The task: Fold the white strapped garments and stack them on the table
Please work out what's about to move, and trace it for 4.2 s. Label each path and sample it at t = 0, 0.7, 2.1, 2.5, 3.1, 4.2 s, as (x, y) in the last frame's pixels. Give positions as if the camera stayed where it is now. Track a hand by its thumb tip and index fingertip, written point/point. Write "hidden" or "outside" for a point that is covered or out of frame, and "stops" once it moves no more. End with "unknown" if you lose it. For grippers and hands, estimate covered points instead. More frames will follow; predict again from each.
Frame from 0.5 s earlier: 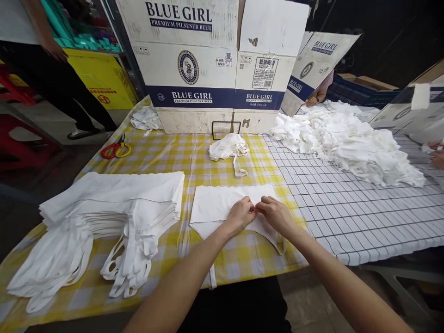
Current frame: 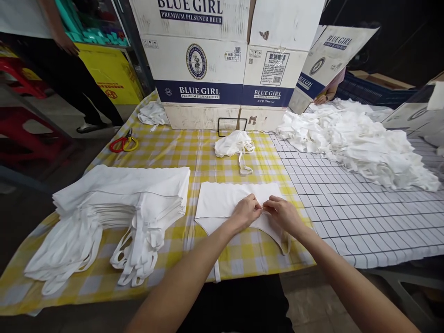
white strapped garment: (239, 205) (241, 207) (241, 212) (237, 217) stops
left hand: (261, 210)/(261, 214) (256, 209)/(263, 213) (218, 242)/(225, 224) (219, 281)/(245, 259) (229, 279)/(233, 279) (225, 259)/(223, 265)
right hand: (267, 206)/(266, 212) (286, 235)/(281, 229) outside (250, 330)/outside (264, 290)/(262, 294) (261, 197)/(253, 194)

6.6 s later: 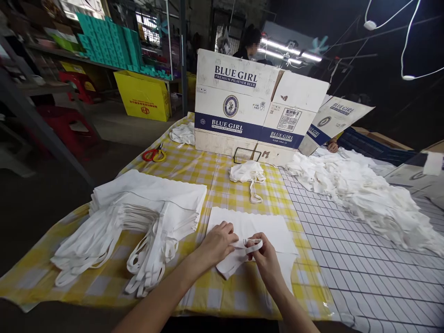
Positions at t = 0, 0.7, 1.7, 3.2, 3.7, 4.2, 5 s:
white strapped garment: (251, 242) (251, 242) (250, 242) (253, 241) (255, 241) (250, 239) (265, 238)
left hand: (233, 246)/(236, 244) (237, 240)/(238, 240) (237, 239)/(238, 240) (232, 246)/(239, 244) (220, 231)/(232, 223) (216, 218)/(213, 217) (223, 212)/(222, 209)
right hand: (251, 242)/(252, 245) (244, 241)/(248, 243) (242, 243)/(246, 244) (225, 321)/(219, 318) (244, 328)/(237, 307) (282, 222)/(288, 224) (310, 218)/(307, 226)

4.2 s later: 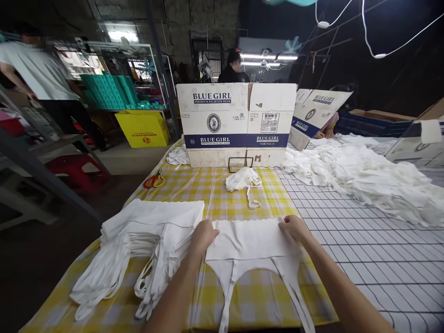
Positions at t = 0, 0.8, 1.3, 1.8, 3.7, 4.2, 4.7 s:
white strapped garment: (253, 248) (262, 244) (250, 237) (53, 320) (141, 227) stops
white strapped garment: (243, 179) (243, 179) (243, 179) (243, 179) (241, 173) (251, 183) (254, 176)
left hand: (217, 232)/(213, 232) (219, 226)/(219, 223) (163, 224)/(171, 213) unknown
right hand: (283, 225)/(288, 226) (300, 216)/(301, 225) (319, 212)/(315, 213) (161, 275)/(171, 278) (249, 156)/(246, 155) (261, 159)/(259, 166) (285, 148)/(279, 150)

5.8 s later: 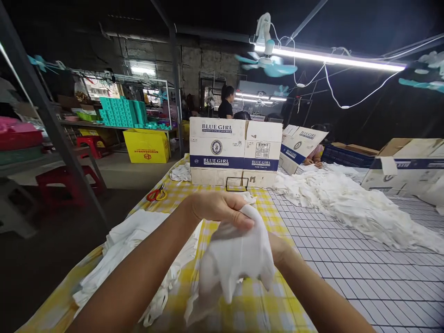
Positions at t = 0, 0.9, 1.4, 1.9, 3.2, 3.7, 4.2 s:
white strapped garment: (236, 254) (251, 246) (219, 289) (212, 326) hidden hidden hidden
left hand: (254, 225)/(250, 237) (238, 198)/(245, 209) (253, 258)/(241, 268) outside/(182, 321) (197, 176)/(194, 177) (198, 177)/(193, 175) (193, 182)/(190, 179)
right hand: (242, 252)/(234, 242) (280, 218)/(274, 226) (248, 242)/(235, 237) outside (267, 176)/(271, 176) unknown

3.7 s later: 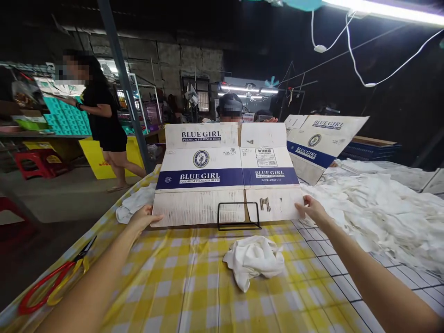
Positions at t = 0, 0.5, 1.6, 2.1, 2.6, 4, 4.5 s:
white strapped garment: (254, 259) (254, 259) (248, 261) (276, 316) (278, 320) stops
Blue Girl cardboard box: (226, 172) (222, 170) (216, 170) (213, 171) (217, 167) (216, 163) (217, 162)
black wire stand: (239, 216) (239, 216) (239, 216) (239, 216) (239, 216) (238, 224) (238, 225)
left hand: (165, 216)/(158, 210) (155, 230)/(147, 225) (155, 217)/(146, 211) (150, 209)/(140, 202) (168, 225)/(162, 214) (225, 239)/(224, 243) (226, 239)/(224, 243)

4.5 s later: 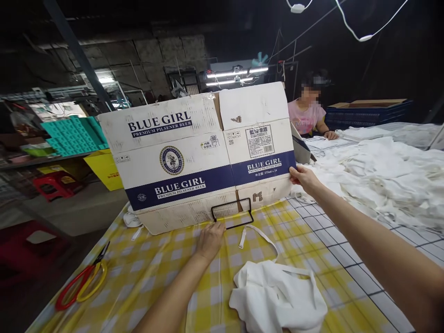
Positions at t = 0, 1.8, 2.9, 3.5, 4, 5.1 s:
Blue Girl cardboard box: (205, 157) (205, 166) (202, 169) (195, 162) (194, 165) (186, 163)
left hand: (223, 228)/(223, 232) (214, 238)/(223, 233) (206, 210)/(219, 196) (147, 121)/(150, 115) (146, 129)/(151, 129) unknown
right hand: (288, 168)/(291, 172) (249, 93)/(258, 80) (266, 109)/(253, 94) (264, 124)/(260, 128) unknown

